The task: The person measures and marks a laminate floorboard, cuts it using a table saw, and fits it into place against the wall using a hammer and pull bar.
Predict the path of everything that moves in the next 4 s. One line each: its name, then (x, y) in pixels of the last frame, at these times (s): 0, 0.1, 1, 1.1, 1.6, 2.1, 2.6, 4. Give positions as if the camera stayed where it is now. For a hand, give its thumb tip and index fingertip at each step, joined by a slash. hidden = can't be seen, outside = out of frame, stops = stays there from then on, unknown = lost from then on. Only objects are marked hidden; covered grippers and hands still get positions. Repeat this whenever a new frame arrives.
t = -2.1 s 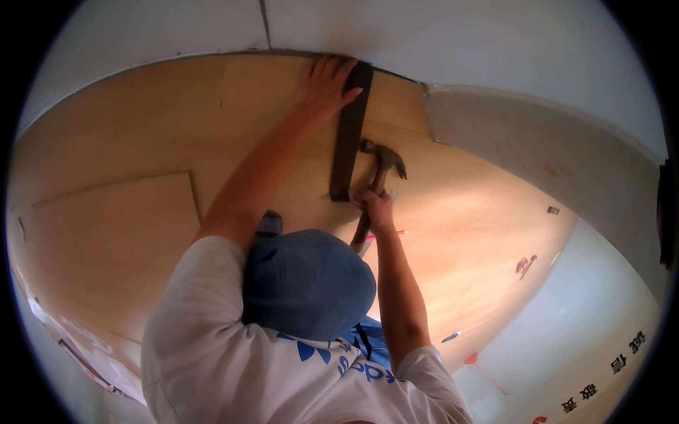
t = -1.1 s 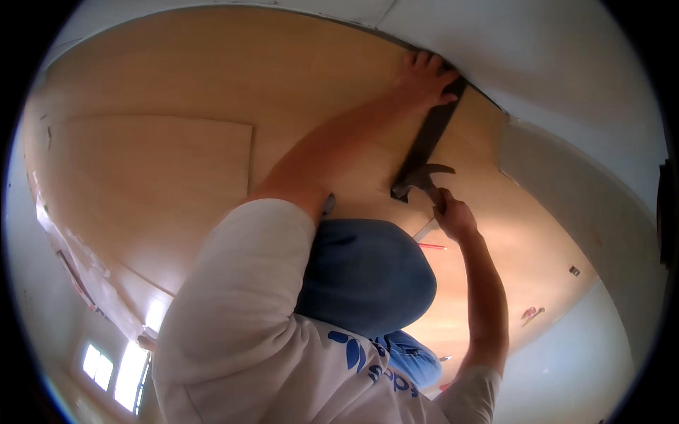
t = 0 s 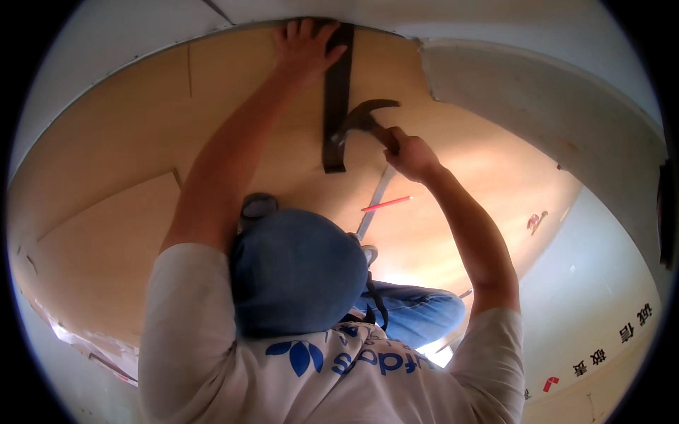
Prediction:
claw hammer: (382, 134) (395, 136) (403, 193) (403, 195) (410, 188) (410, 188) (410, 188) (396, 173)
dark metal pull bar: (336, 98) (341, 100) (335, 96) (335, 96) (343, 104) (359, 108) (350, 110) (346, 92)
left hand: (346, 49)/(336, 22) (351, 51)/(342, 24) (268, 68)/(250, 38) (262, 68)/(242, 39) (259, 70)/(238, 40) (259, 73)/(239, 43) (261, 75)/(242, 45) (140, 297)/(126, 277)
right hand: (388, 151)/(392, 134) (391, 148)/(398, 132) (404, 186)/(413, 184) (387, 155)/(399, 142) (333, 95)/(369, 70) (368, 90)/(410, 94) (377, 65)/(400, 54) (392, 173)/(393, 171)

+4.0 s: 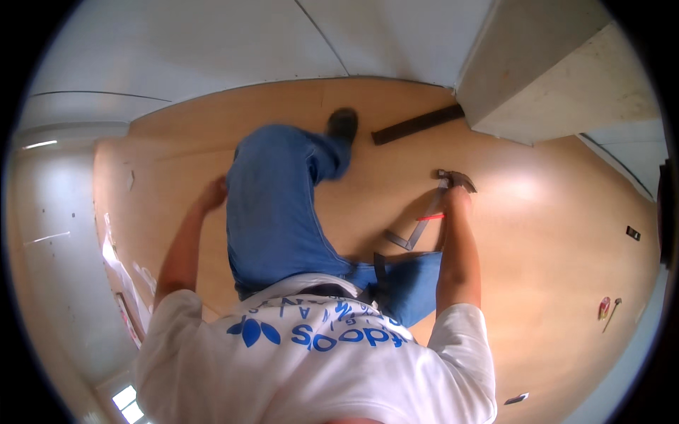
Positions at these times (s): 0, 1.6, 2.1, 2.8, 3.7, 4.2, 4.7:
claw hammer: (452, 191) (396, 182) (443, 162) (448, 161) (442, 189) stops
dark metal pull bar: (418, 124) (457, 125) (411, 150) (413, 150) (460, 126) (401, 104) (314, 141)
left hand: (232, 186)/(230, 175) (452, 135)/(447, 123) (453, 140)/(448, 131) (457, 142)/(452, 131) (457, 135)/(452, 129) (418, 80)/(411, 72) (327, 108)/(315, 110)
right hand: (451, 192)/(453, 195) (390, 165)/(390, 165) (397, 162)/(397, 161) (395, 168)/(395, 169) (443, 181)/(445, 187) (445, 178)/(456, 180) (450, 182)/(451, 185)

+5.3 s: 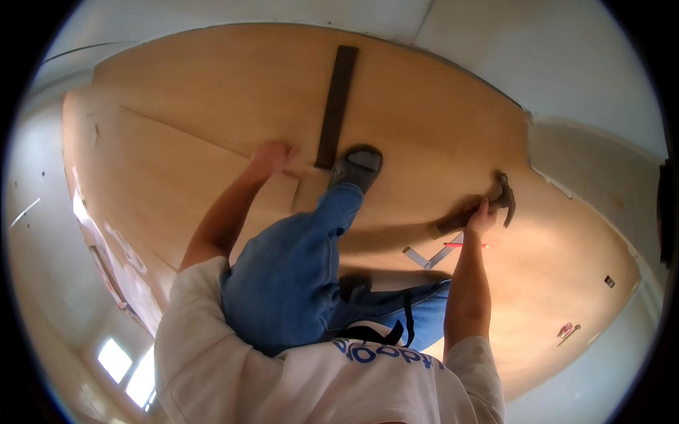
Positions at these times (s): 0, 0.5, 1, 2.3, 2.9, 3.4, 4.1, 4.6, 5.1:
claw hammer: (477, 208) (476, 206) (473, 200) (451, 182) (461, 196) (462, 197) (460, 205) (463, 197) (463, 197)
dark metal pull bar: (336, 106) (329, 99) (331, 94) (321, 97) (308, 124) (308, 124) (308, 124) (308, 124) hidden
loose laminate floorboard: (196, 180) (166, 181) stops
left hand: (296, 146)/(288, 144) (350, 71)/(328, 52) (356, 63)/(333, 49) (336, 70)/(314, 61) (365, 126)/(365, 94) (331, 91)/(310, 64) (330, 142)/(332, 122) (275, 177)/(282, 153) (440, 270)/(447, 274)
right hand: (485, 197)/(484, 199) (485, 196)/(483, 198) (477, 187)/(476, 189) (445, 176)/(449, 179) (455, 187)/(456, 191) (453, 185)/(457, 185) (449, 181)/(453, 180) (476, 280)/(471, 278) (442, 328)/(449, 319)

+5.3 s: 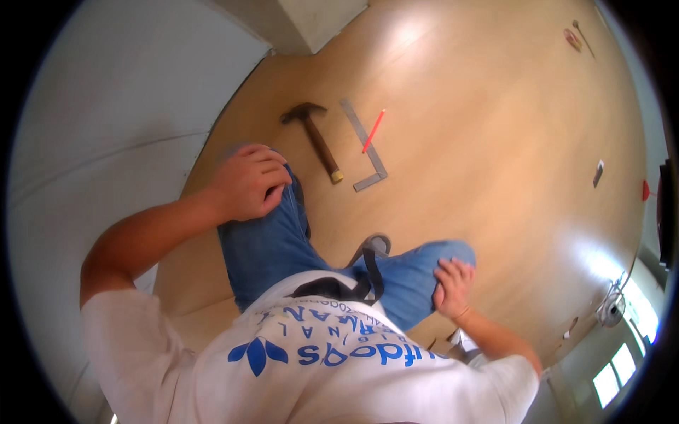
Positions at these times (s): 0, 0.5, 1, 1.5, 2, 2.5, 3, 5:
left hand: (276, 186)/(283, 185) (288, 266)/(285, 253) (600, 320)/(600, 303) (580, 261)/(577, 250) (613, 317)/(614, 312) (598, 298)/(596, 293) (637, 283)/(636, 284) (548, 387)/(550, 385)
right hand: (442, 287)/(439, 273) (376, 372)/(377, 360) (431, 399)/(429, 392) (447, 409)/(443, 404) (559, 404)/(558, 402) unknown

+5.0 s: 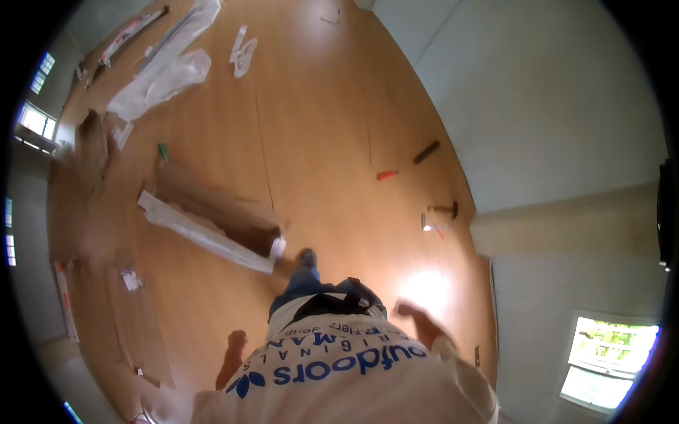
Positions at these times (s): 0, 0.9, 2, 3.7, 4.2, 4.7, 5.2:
small white glue bottle: (338, 12) (338, 12) (338, 12) outside (388, 18) (399, 65) (396, 83)
left hand: (266, 325)/(265, 328) (335, 76)/(339, 78) outside outside (391, 12)/(396, 13) (414, 30)/(416, 30) (402, 54)/(408, 52)
right hand: (420, 300)/(421, 297) (424, 72)/(424, 72) outside/(402, 1) unknown

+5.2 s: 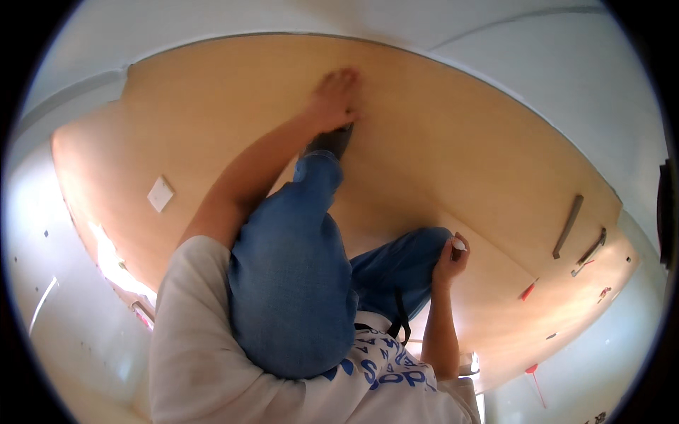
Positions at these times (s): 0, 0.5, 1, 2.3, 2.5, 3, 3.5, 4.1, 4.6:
small white glue bottle: (457, 247) (451, 242) (453, 239) (443, 231) (442, 231) (443, 233) (440, 231) (439, 230) (340, 110)
left hand: (362, 115)/(359, 78) (360, 138)/(357, 99) (347, 112)/(339, 79) (337, 122)/(336, 92) (339, 122)/(341, 90) (348, 128)/(343, 94) (350, 131)/(349, 95) (349, 128)/(349, 95) (315, 131)/(308, 99)
right hand: (448, 242)/(457, 235) (445, 238)/(452, 232) (445, 236)/(452, 231) (437, 231)/(444, 225) (436, 230)/(443, 225) (437, 232)/(444, 226) (435, 230)/(441, 227) (433, 230)/(440, 227) (362, 122)/(370, 119)

